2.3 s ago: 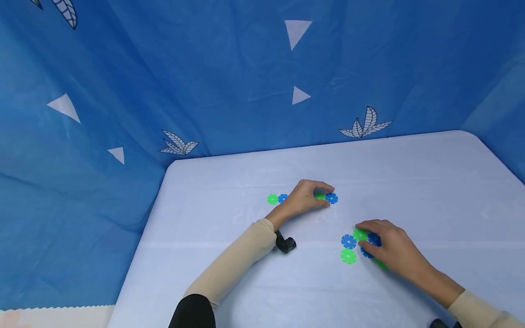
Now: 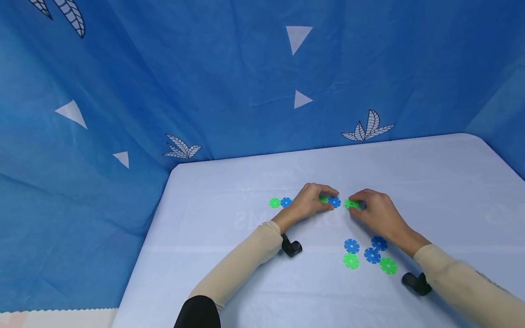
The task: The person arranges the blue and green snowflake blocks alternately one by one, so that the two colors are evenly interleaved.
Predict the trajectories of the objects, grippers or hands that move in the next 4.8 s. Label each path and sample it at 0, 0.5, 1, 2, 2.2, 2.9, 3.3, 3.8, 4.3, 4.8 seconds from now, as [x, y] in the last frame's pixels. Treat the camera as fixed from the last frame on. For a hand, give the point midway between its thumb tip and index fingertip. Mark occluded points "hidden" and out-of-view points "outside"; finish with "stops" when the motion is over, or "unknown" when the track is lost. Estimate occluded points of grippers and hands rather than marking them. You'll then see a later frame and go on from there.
blue snowflake block: [351, 246] [351, 246] [351, 246] [351, 246] [351, 246] [353, 247] [354, 246] [361, 224] [363, 210] [363, 203]
left hand: [338, 202] [338, 202] [338, 202] [344, 201] [349, 200] stops
right hand: [352, 206] [347, 206] [348, 205] [352, 247] [352, 249] [352, 252] [353, 249] [362, 227] [365, 212] [364, 205]

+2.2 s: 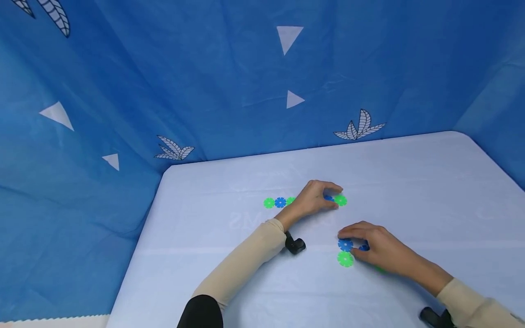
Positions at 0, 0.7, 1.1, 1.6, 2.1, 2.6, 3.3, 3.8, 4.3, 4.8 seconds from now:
blue snowflake block: [345, 244] [347, 246] [347, 245] [354, 223] [356, 208] [355, 202] stops
right hand: [345, 247] [345, 251] [347, 248] [355, 225] [357, 211] [357, 204] [356, 203] [355, 203] [356, 203] [357, 214]

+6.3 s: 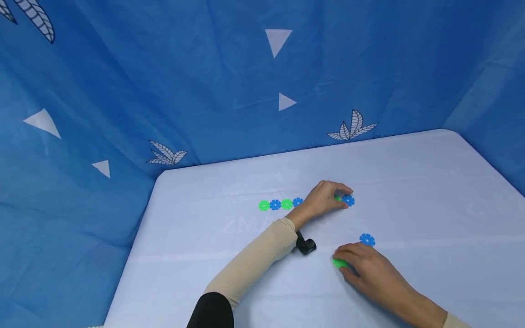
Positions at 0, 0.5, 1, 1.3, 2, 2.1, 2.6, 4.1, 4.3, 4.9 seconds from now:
green snowflake block: [340, 263] [349, 245] [362, 213] [361, 203] stops
right hand: [338, 267] [348, 249] [362, 216] [363, 206] [362, 203] [361, 203] [368, 204] [365, 246] [366, 247] [368, 241]

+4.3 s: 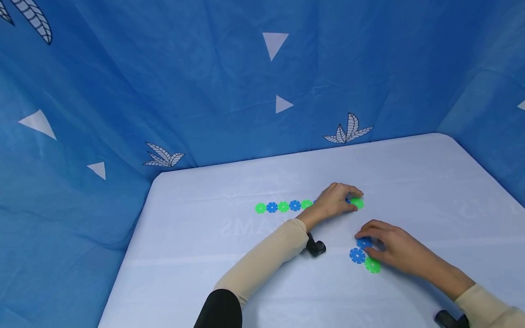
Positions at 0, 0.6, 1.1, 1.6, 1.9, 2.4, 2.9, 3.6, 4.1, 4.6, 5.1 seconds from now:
blue snowflake block: [364, 242] [366, 238] [374, 217] [372, 204] stops
green snowflake block: [373, 265] [373, 265] [373, 265] [373, 265] [373, 265] [373, 265] [373, 265] [373, 265] [372, 266] [373, 268] [387, 239]
left hand: [363, 203] [363, 203] [363, 203] [362, 203] [362, 203] [362, 203] [362, 203] [366, 201] [375, 201] stops
right hand: [362, 249] [364, 243] [375, 219] [373, 205] [372, 204] [371, 205] [376, 214] [370, 265] [371, 270] [374, 275] [385, 244]

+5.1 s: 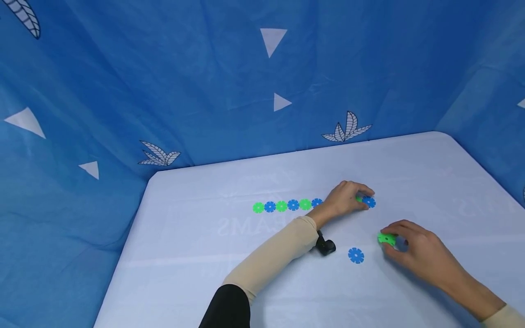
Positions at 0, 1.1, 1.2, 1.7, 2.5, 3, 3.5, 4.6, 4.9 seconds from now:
green snowflake block: [386, 239] [384, 200] stops
blue snowflake block: [356, 255] [356, 255] [356, 255] [356, 255] [356, 255] [356, 255] [359, 264] [390, 228] [395, 214]
left hand: [375, 202] [374, 202] [374, 202] [374, 202] [375, 202] [381, 200] [388, 200] stops
right hand: [385, 244] [385, 203] [385, 202] [383, 203] [371, 227] [357, 262] [358, 269] [391, 231] [397, 217]

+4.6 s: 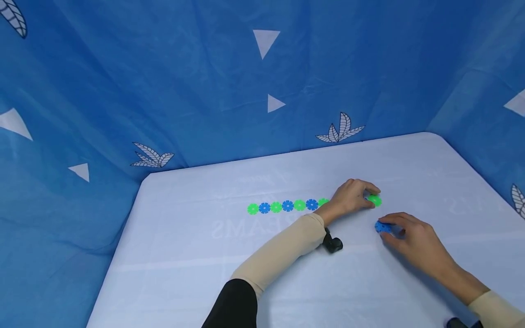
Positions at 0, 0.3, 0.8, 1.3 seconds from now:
blue snowflake block: [383, 227] [387, 213] [390, 202] hidden
right hand: [384, 231] [390, 216] [392, 205] unknown

